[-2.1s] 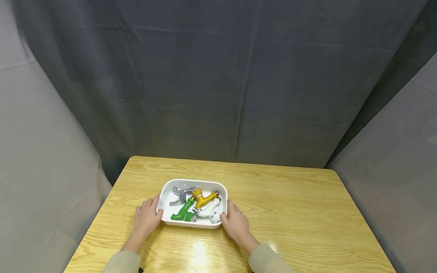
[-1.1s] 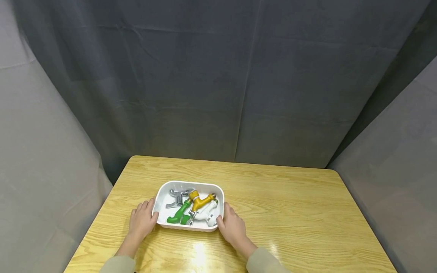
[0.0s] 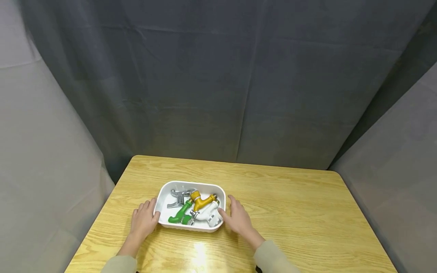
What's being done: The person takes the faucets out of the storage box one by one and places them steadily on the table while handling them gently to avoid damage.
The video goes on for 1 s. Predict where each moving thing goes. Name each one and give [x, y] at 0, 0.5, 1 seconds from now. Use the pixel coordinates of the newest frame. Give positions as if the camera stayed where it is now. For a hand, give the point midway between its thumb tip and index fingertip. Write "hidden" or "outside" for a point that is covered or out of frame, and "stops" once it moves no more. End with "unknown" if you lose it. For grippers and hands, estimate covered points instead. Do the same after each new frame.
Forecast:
right hand: [230, 200] [226, 194] [217, 198]

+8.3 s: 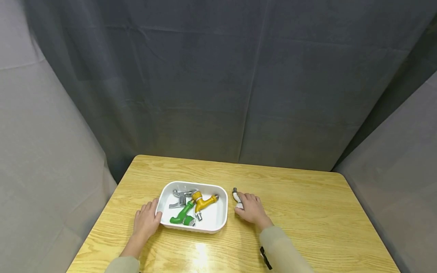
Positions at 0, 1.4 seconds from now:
white faucet: [240, 199] [248, 201]
right hand: [243, 198] [231, 185]

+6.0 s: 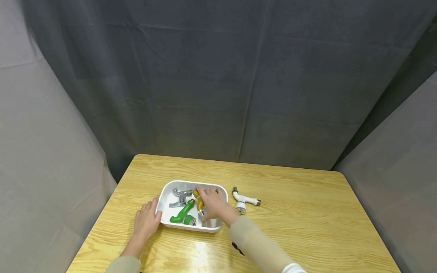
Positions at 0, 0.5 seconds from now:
yellow faucet: [202, 202] [208, 195]

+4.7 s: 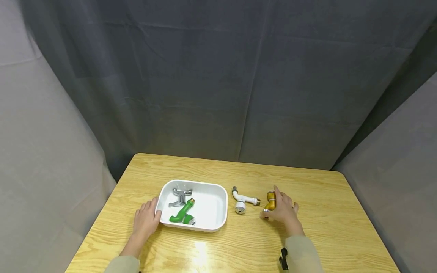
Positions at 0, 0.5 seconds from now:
right hand: [273, 196] [262, 186]

